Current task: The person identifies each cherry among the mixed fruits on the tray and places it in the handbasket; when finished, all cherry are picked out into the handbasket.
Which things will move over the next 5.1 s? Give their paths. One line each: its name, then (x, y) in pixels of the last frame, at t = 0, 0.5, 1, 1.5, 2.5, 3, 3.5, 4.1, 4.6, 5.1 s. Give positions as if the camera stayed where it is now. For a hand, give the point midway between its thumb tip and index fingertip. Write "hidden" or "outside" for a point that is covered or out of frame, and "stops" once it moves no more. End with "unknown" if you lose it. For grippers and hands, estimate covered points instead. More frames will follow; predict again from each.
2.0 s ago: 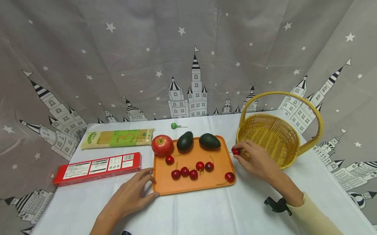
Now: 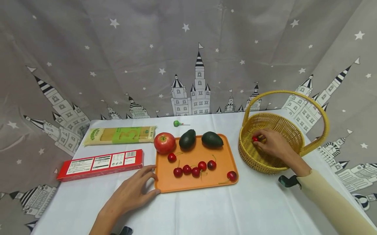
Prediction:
red cherry: (232, 176) (232, 176) (232, 176) (232, 176) (232, 176) (232, 176) (231, 176) (233, 172) (237, 160) (246, 150)
right hand: (246, 140) (246, 141) (247, 140) (245, 144) (229, 163) (222, 172) (221, 176) (223, 174) (228, 162) (237, 151)

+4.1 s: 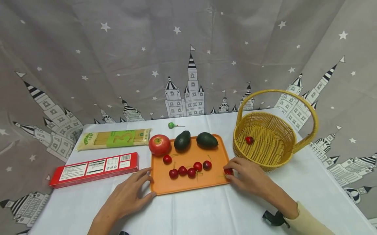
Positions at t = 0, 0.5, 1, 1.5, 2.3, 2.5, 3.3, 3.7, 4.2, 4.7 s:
red cherry: (228, 171) (232, 160) (240, 149) (246, 145) (256, 140) stops
right hand: (218, 174) (223, 162) (231, 150) (238, 146) (247, 141) stops

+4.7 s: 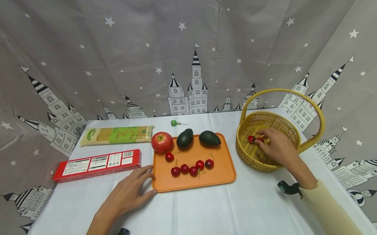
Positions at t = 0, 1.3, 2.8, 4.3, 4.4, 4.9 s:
dark red cherry: (209, 164) (209, 164) (209, 164) (244, 144) (246, 144) (254, 144)
right hand: (249, 138) (214, 157) (201, 165) (236, 146) (239, 146) (246, 146)

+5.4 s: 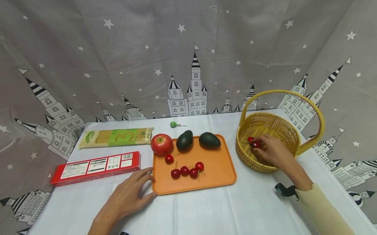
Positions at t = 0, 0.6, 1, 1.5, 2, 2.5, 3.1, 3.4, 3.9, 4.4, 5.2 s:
bright red cherry: (200, 166) (200, 166) (200, 166) (200, 166) (200, 166) (200, 166) (200, 166) (200, 166) (199, 167) (199, 166) (211, 159)
right hand: (246, 146) (244, 146) (243, 146) (242, 144) (231, 142) (216, 147) (200, 160) (196, 165) (193, 168) (193, 169) (203, 162)

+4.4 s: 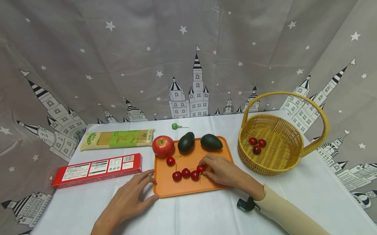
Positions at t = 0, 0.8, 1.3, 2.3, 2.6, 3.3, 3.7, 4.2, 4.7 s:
bright red cherry: (201, 168) (212, 161) (226, 154) (259, 144) (261, 144) (264, 145) (264, 146) (262, 146) hidden
right hand: (195, 171) (205, 164) (219, 157) (251, 146) (254, 146) (255, 146) (255, 146) (254, 147) (251, 143)

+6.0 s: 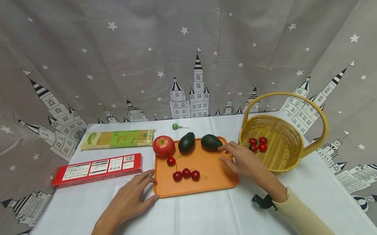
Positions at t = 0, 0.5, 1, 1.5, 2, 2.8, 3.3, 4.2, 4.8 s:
red cherry: (196, 175) (196, 175) (196, 175) (195, 177) (198, 174) (219, 159) (234, 149) (255, 145) (267, 141)
right hand: (213, 155) (201, 164) (191, 174) (188, 180) (190, 177) (211, 162) (226, 152) (248, 146) (258, 141)

